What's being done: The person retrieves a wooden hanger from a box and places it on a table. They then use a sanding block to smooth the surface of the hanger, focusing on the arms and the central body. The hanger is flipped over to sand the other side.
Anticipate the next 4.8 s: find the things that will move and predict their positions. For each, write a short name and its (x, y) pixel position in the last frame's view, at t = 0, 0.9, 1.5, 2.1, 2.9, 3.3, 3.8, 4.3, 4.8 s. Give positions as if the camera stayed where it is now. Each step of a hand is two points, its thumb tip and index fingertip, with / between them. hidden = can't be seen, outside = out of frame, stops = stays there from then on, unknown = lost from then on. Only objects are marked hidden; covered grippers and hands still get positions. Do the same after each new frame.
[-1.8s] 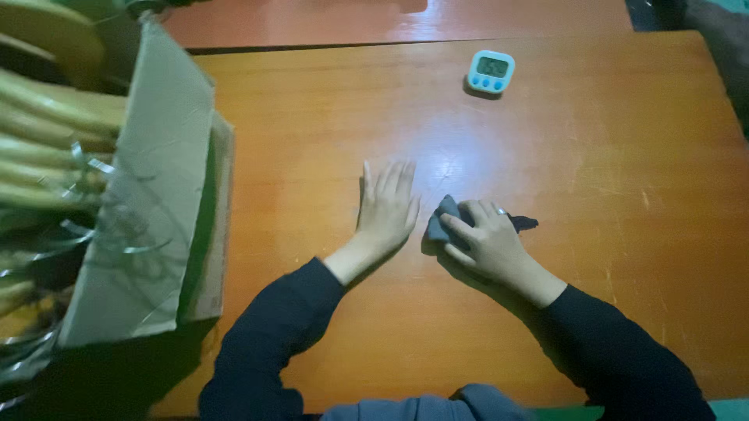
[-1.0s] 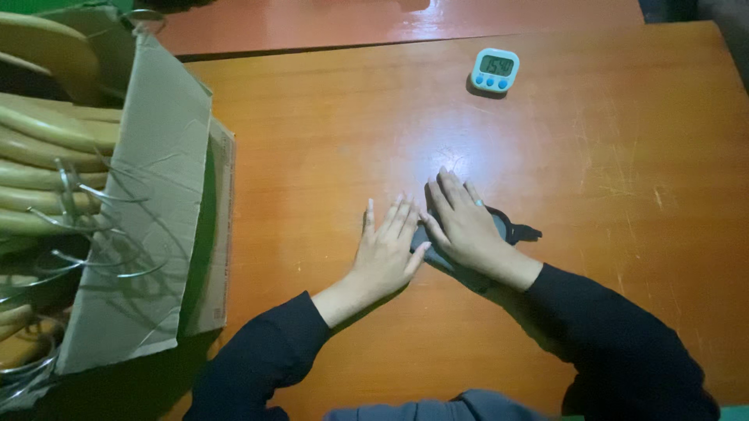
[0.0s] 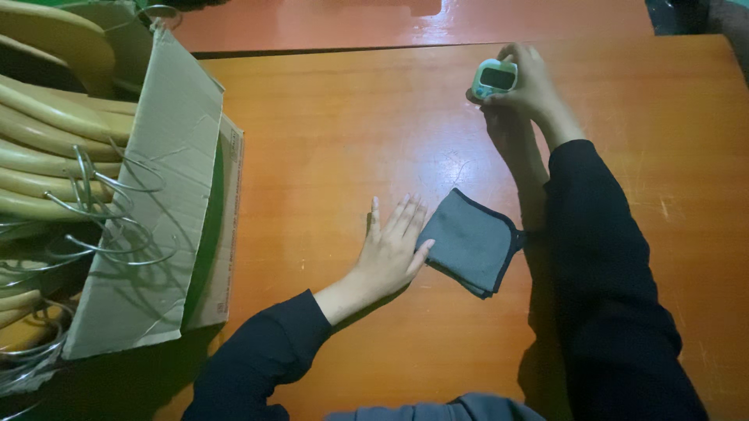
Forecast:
light blue digital timer: (495, 80) (491, 95) stops
folded grey cloth pad: (470, 242) (456, 253) (439, 260) (413, 299) stops
pale wooden hanger: (82, 49) (82, 49) (82, 49) (82, 49) (82, 49) (82, 49) (46, 42) (270, 113) (532, 195)
left hand: (429, 244)/(423, 205) (400, 251)/(389, 213) (387, 268)/(378, 232) (325, 290)/(304, 248) (171, 265)/(55, 201) (152, 253)/(97, 200) (162, 284)/(70, 213) (269, 271)/(197, 203) (422, 301)/(400, 242)
right hand: (489, 100)/(502, 59) (426, 269)/(424, 227) (405, 274)/(412, 234) (338, 264)/(335, 204) (162, 213)/(96, 171) (196, 188)/(143, 171) (63, 66)/(45, 26) outside (539, 190)/(547, 182)

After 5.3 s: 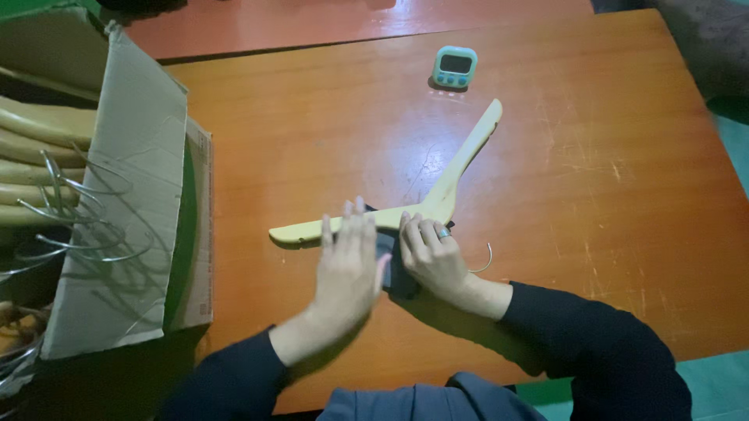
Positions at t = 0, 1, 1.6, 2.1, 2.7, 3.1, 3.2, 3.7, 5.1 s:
folded grey cloth pad: (398, 260) (431, 211) (434, 209) (433, 208) (430, 210) (432, 211) (433, 208) (433, 220) (447, 207)
pale wooden hanger: (431, 213) (441, 209) stops
left hand: (388, 260)/(370, 215) (376, 229)/(371, 198) (371, 237)/(369, 203) (373, 242)/(371, 208) stops
right hand: (412, 236)/(408, 208) (424, 245)/(429, 220) (430, 247)/(439, 233) (430, 246)/(438, 230) (427, 246)/(435, 230) (428, 248)/(434, 228) (428, 246)/(434, 224) (426, 248)/(427, 227) (439, 229)/(444, 207)

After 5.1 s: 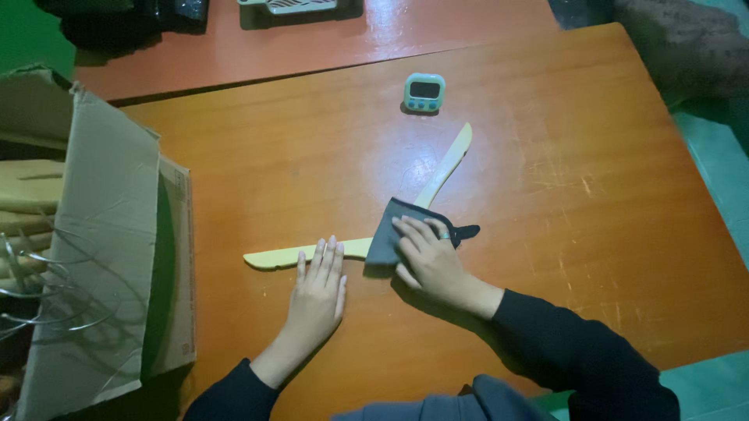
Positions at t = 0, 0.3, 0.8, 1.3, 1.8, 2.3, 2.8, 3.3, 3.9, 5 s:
folded grey cloth pad: (406, 239) (397, 262) (403, 258) (403, 252) (406, 251) (406, 251) (408, 255) (409, 256) (407, 256) (402, 256)
pale wooden hanger: (404, 234) (401, 236) (398, 240) stops
left hand: (342, 278)/(336, 244) (341, 280)/(334, 246) (351, 276)/(353, 240) (355, 278)/(353, 241) (355, 279)/(354, 242) (355, 277)/(356, 240) (357, 276)/(356, 241) (360, 274)/(359, 241) stops
right hand: (401, 259)/(404, 238) (392, 288)/(393, 264) (397, 286)/(385, 252) (399, 273)/(378, 248) (403, 271)/(384, 245) (403, 273)/(385, 246) (403, 276)/(385, 248) (401, 277)/(384, 250) (401, 282)/(385, 250) (398, 285)/(380, 248)

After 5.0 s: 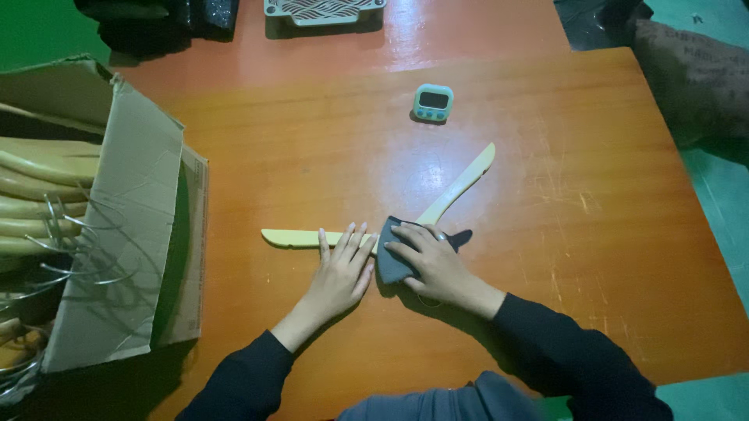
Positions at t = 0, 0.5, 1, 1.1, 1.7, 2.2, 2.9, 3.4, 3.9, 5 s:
folded grey cloth pad: (410, 253) (406, 254) (406, 254) (404, 255) (411, 247) (417, 248) (419, 245) (416, 253) (415, 255) (432, 240)
right hand: (404, 281)/(388, 244) (399, 280)/(387, 247) (399, 279)/(386, 248) (398, 280)/(386, 249) (402, 273)/(394, 237) (408, 265)/(397, 241) (412, 267)/(401, 243) (406, 271)/(397, 248) (408, 272)/(397, 249) (427, 256)/(418, 235)

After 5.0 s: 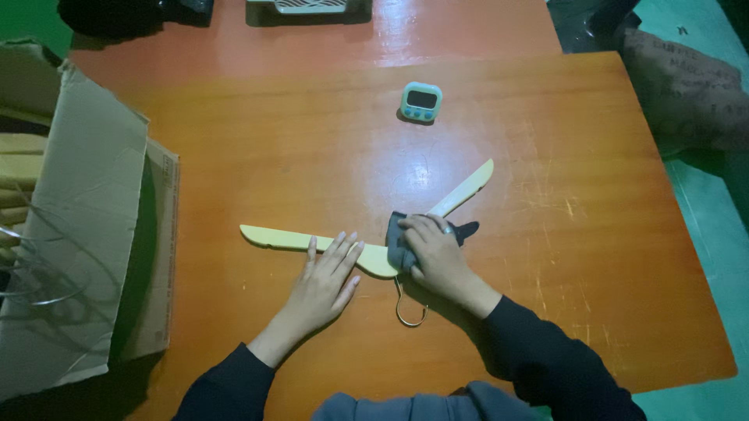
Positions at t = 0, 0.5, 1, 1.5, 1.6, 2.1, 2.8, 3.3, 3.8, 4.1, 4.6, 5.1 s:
folded grey cloth pad: (418, 243) (406, 257) (405, 257) (405, 258) (408, 254) (398, 261) (399, 261) (402, 256) (402, 256) (395, 266) (400, 269) (408, 266)
right hand: (412, 260)/(404, 238) (403, 276)/(393, 254) (402, 276)/(392, 256) (403, 279)/(391, 257) (404, 275)/(394, 251) (401, 286)/(385, 261) (400, 286)/(385, 261) (400, 274)/(390, 248) (398, 281)/(390, 250) (397, 291)/(385, 257) (383, 289)/(396, 263) (397, 270)/(401, 252)

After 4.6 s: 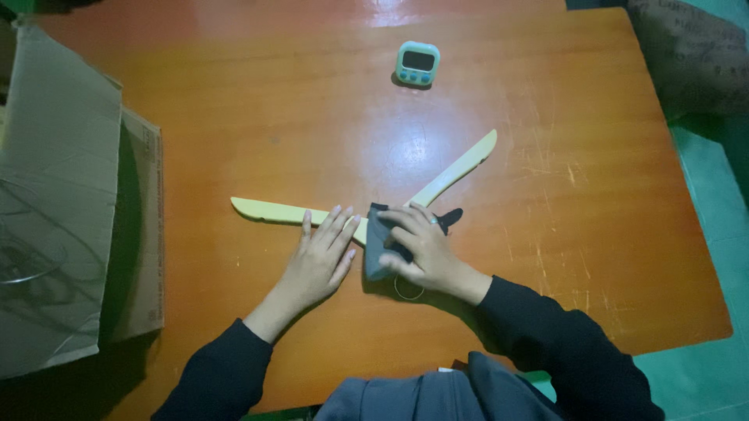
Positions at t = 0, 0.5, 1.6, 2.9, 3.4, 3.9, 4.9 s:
right hand: (380, 261)/(393, 236) (394, 242)/(398, 224) stops

